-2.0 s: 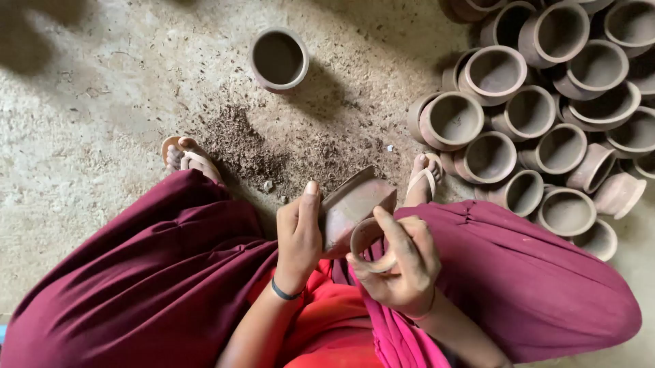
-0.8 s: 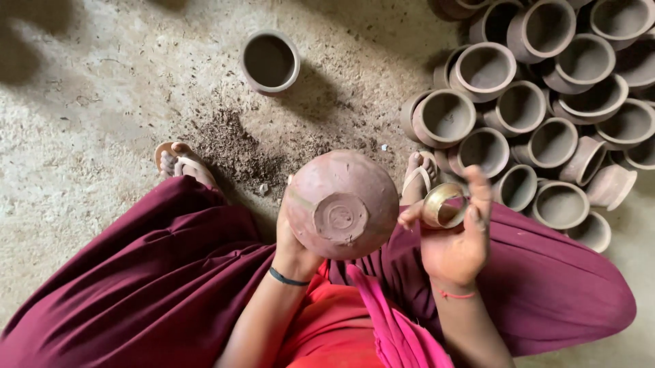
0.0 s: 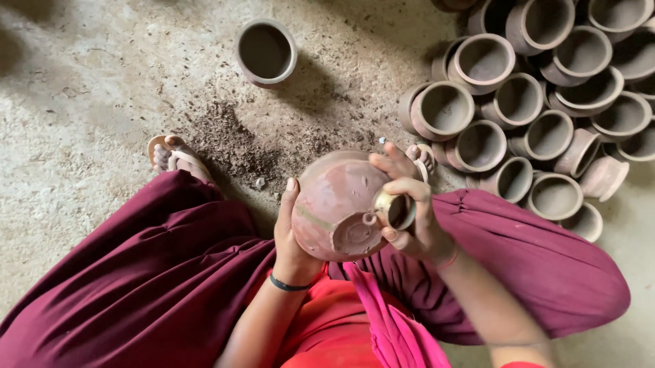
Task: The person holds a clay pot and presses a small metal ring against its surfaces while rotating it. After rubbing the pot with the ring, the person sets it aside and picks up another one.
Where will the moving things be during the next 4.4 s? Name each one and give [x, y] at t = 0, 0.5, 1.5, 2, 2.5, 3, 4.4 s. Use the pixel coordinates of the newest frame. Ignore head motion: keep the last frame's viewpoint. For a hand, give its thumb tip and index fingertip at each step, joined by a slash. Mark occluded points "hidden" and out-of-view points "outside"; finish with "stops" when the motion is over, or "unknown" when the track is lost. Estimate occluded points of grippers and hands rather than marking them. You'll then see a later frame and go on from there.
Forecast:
reddish-brown clay pot: [340, 206] [339, 209] [343, 192] [328, 184] [335, 186] [328, 189] [326, 185]
small metal ring: [396, 210] [350, 227] [391, 197] [375, 203] [395, 192] [386, 197] hidden
left hand: [288, 184]/[330, 173] [308, 175]/[332, 178] [297, 199]/[314, 177] [283, 214]/[309, 178] [293, 187]/[309, 168] [283, 216]/[313, 186] [295, 197]/[318, 177]
right hand: [383, 228]/[387, 186] [352, 252]/[329, 227] [386, 215]/[384, 177] [366, 222]/[371, 178] [385, 209]/[387, 172] [380, 216]/[376, 176] [341, 171]/[341, 131]

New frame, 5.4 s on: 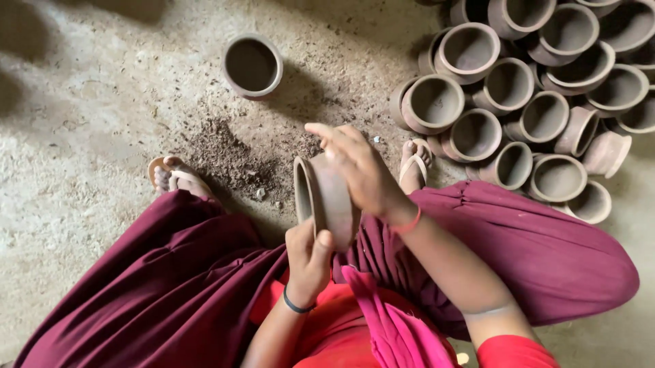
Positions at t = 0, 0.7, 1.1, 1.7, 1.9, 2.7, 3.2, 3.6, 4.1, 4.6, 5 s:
reddish-brown clay pot: [327, 200] [336, 204] [338, 203] [339, 203] [349, 202] [333, 207] [352, 207] [338, 203] [344, 209] [356, 203] [345, 200]
small metal ring: hidden [374, 206] [363, 230] [386, 218] [418, 199] [368, 232] [394, 246] [363, 229] [374, 243] [375, 144] [366, 286]
left hand: [326, 230]/[341, 221] [297, 193]/[321, 178] [310, 200]/[334, 181] [295, 194]/[323, 180] [295, 195]/[324, 179] [307, 226]/[324, 198] [301, 204]/[331, 185] [310, 217]/[331, 195] [310, 210]/[332, 189] [335, 231]/[341, 243] [293, 195]/[321, 181]
right hand: [330, 147]/[314, 122] [360, 210]/[368, 178] [342, 246]/[340, 213] [376, 232]/[367, 211] [411, 202]/[416, 170] [367, 257]/[350, 226] [387, 268]/[390, 222] [354, 249]/[351, 201] [371, 261]/[364, 225] [386, 146]/[352, 151] [357, 281]/[356, 263]

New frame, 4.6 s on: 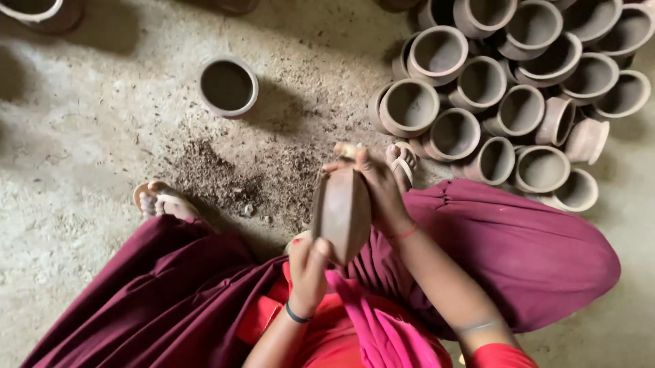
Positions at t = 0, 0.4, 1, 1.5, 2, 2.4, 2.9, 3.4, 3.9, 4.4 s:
reddish-brown clay pot: [341, 213] [330, 210] [327, 216] [321, 212] [311, 210] [296, 205] [302, 201] [315, 215] [327, 217] [321, 222]
small metal ring: [350, 152] [357, 295] [349, 165] [383, 218] [352, 189] [360, 201] [368, 214] [351, 251] [383, 232] [354, 244]
left hand: [322, 243]/[331, 254] [278, 211]/[304, 194] [285, 226]/[308, 201] [266, 219]/[292, 195] [257, 230]/[290, 196] [345, 229]/[335, 218] [250, 209]/[274, 187] [277, 227]/[297, 196] [273, 217]/[303, 196] [281, 227]/[307, 202]
right hand: [360, 154]/[329, 162] [350, 290]/[344, 273] [344, 170]/[342, 141] [381, 217]/[381, 180] [351, 203]/[342, 158] [346, 193]/[325, 184] [371, 225]/[363, 184] [346, 245]/[345, 223] [383, 244]/[377, 211] [360, 249]/[335, 225]

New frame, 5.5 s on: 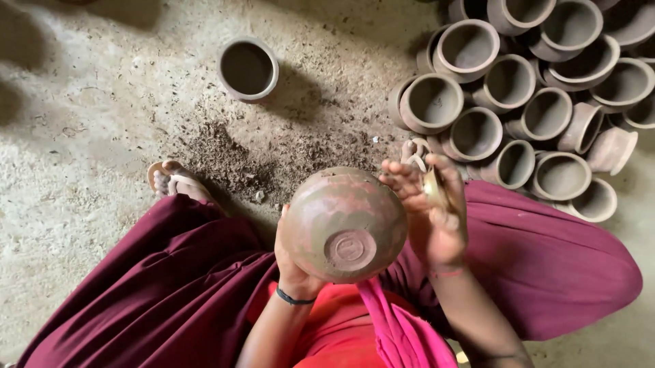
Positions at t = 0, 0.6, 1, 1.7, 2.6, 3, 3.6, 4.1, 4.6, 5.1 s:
reddish-brown clay pot: [346, 224] [360, 213] [374, 231] [352, 207] [370, 225] [368, 225] [372, 228] [372, 227] [357, 216] [349, 216]
small metal ring: [437, 191] [373, 290] [387, 169] [372, 242] [383, 245] [376, 248] [411, 217] [416, 207] [365, 268] [366, 228]
left hand: [285, 202]/[339, 183] [293, 245]/[350, 217] [348, 273]/[353, 264] [324, 236]/[367, 217] [327, 270]/[375, 253] [319, 263]/[375, 255] [333, 258]/[371, 258] [377, 269]/[375, 267] [324, 222]/[362, 210] [329, 212]/[356, 203]
right hand: [445, 206]/[431, 158] [367, 277]/[356, 238] [397, 178]/[378, 169] [372, 250]/[365, 206] [373, 273]/[372, 208] [367, 272]/[364, 213] [381, 227]/[379, 214] [412, 223]/[419, 164] [362, 262]/[370, 231] [360, 222]/[361, 182]

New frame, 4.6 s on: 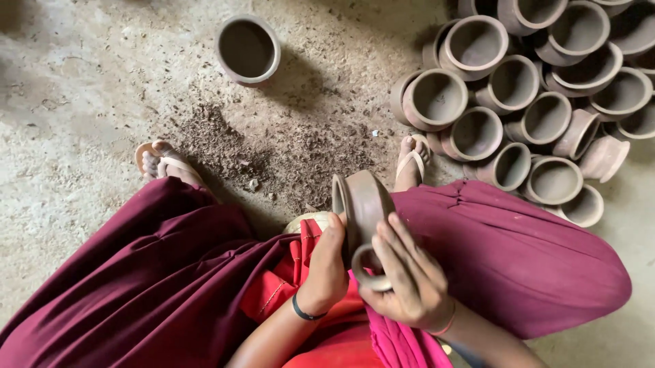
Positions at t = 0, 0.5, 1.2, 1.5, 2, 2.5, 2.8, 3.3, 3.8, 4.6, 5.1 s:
reddish-brown clay pot: [362, 213] [355, 212] [368, 228] [364, 236] [370, 230] [383, 234] [368, 228] [366, 234] [379, 240] [364, 228] [363, 228]
small metal ring: [375, 267] [374, 226] [390, 180] [368, 255] [371, 305] [418, 175] [396, 257] [414, 262] [397, 181] [392, 256] [411, 244]
left hand: [329, 217]/[368, 207] [335, 207]/[362, 199] [351, 212]/[379, 212] [347, 205]/[369, 204] [346, 196]/[370, 206] [385, 263]/[380, 262] [343, 235]/[372, 252] [335, 238]/[380, 239] [381, 287]/[362, 283] [349, 237]/[366, 244] [338, 235]/[367, 241]
right hand: [370, 260]/[383, 231] [369, 220]/[373, 179] [381, 187]/[367, 162] [358, 271]/[354, 224] [371, 291]/[363, 269] [420, 189]/[404, 168] [383, 267]/[392, 214] [409, 273]/[395, 233] [406, 185]/[386, 177] [389, 267]/[379, 227] [406, 259]/[394, 218]

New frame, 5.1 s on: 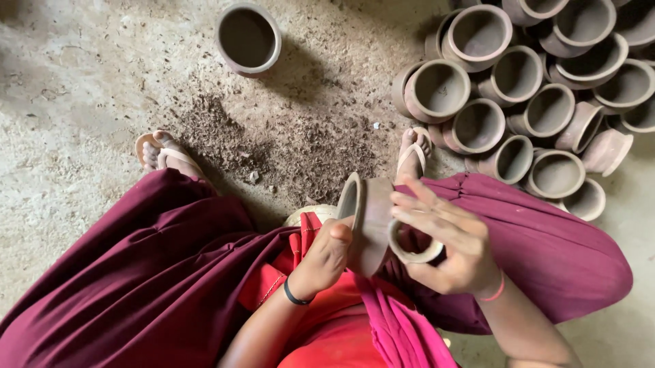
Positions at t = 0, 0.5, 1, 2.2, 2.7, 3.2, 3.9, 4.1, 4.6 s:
reddish-brown clay pot: [366, 223] [365, 225] [357, 225] [367, 219] [363, 219] [366, 218] [363, 219] [398, 233] [377, 211]
small metal ring: [416, 239] [410, 246] [394, 285] [357, 304] [374, 243] [414, 225] [371, 198] [368, 183] [360, 150]
left hand: [341, 229]/[370, 236] [333, 198]/[370, 199] [312, 192]/[370, 194] [305, 212]/[376, 207] [318, 219]/[381, 211] [343, 234]/[386, 220] [400, 265]/[391, 255] [415, 285]/[417, 272] [402, 248]/[391, 208]
right hand: [409, 254]/[399, 213] [401, 262]/[390, 217] [384, 280]/[375, 243] [356, 291]/[345, 278] [367, 253]/[361, 210] [405, 229]/[394, 189] [374, 214]/[353, 174] [353, 197]/[343, 202] [373, 151]/[348, 147]

